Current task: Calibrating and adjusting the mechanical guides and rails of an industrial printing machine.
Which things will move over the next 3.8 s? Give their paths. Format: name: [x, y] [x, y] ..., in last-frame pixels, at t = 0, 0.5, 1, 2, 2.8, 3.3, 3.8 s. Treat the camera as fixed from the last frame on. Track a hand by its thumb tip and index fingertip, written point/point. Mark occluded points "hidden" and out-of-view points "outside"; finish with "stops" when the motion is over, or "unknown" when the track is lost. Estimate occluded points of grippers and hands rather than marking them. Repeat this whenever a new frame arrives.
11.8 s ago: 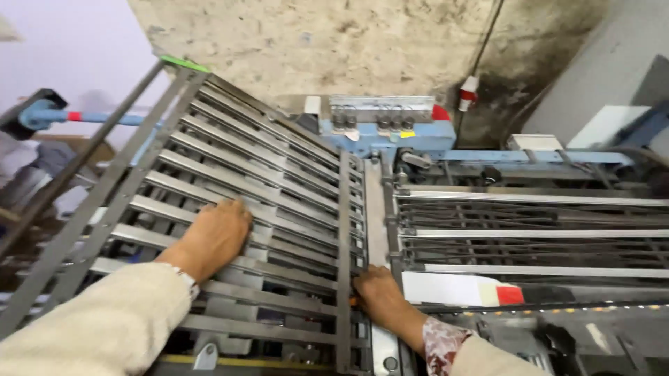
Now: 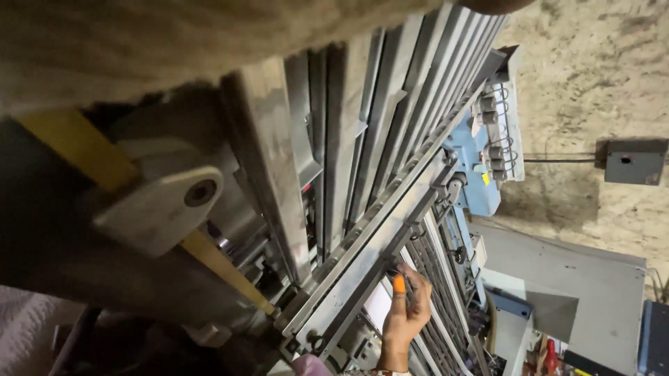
slatted metal fold plate: hidden hidden [291, 87] [387, 95] [422, 102] [451, 129] [398, 76]
right hand: [397, 279]/[404, 268] [401, 283]/[405, 272] [421, 304]/[415, 280] [413, 300]/[422, 283] [404, 298]/[416, 282] [414, 301]/[419, 287] [355, 257]/[343, 243]

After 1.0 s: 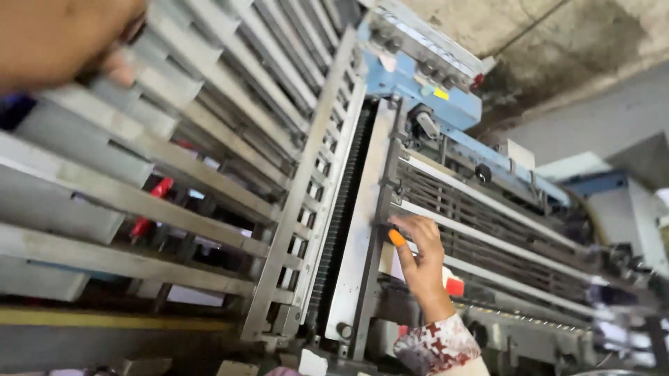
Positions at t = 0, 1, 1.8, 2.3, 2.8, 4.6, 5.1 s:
slatted metal fold plate: [178, 146] [222, 105] [231, 93] [241, 100] [165, 98] [206, 95] [206, 114]
left hand: [128, 68]/[119, 35] [185, 131]/[164, 91] [204, 131]/[177, 102] [177, 195]/[172, 150] outside outside outside
right hand: [397, 239]/[390, 222] [404, 240]/[400, 221] [398, 243]/[393, 222] [397, 241]/[392, 225] [328, 234]/[317, 229] [301, 245]/[327, 250] [303, 256]/[320, 266]

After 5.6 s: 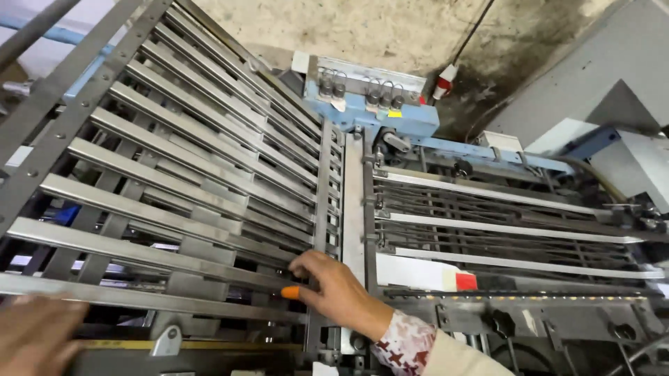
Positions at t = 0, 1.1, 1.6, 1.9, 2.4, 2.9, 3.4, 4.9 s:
slatted metal fold plate: [199, 178] [189, 190] [216, 187] [218, 183] [174, 200] [172, 221] [182, 229] [182, 217]
left hand: [102, 341]/[112, 292] [157, 303]/[151, 280] unknown
right hand: [298, 292]/[290, 274] [294, 298]/[278, 278] [297, 292]/[283, 279] [297, 293]/[284, 280] [287, 292]/[274, 276] [303, 266]/[291, 250] [310, 259]/[298, 244] outside/[385, 371]

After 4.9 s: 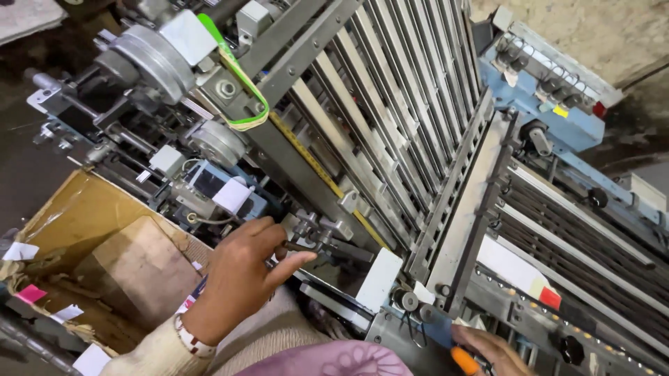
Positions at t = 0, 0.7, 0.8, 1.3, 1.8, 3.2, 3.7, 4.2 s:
L-shaped metal locking lever: [293, 248] [306, 251] [308, 252] [317, 254] stops
left hand: [312, 256]/[275, 257] [392, 282]/[370, 274] [416, 294]/[406, 270] [403, 303]/[416, 286] [411, 315]/[431, 271] [282, 247]/[288, 259] [290, 251]/[276, 257] [279, 249]/[282, 239]
right hand: outside/[461, 325] [481, 336]/[448, 324] outside/[459, 325] [430, 337]/[439, 304] [448, 342]/[455, 316] [444, 304]/[435, 319] [437, 301]/[426, 317] [445, 293]/[438, 308]

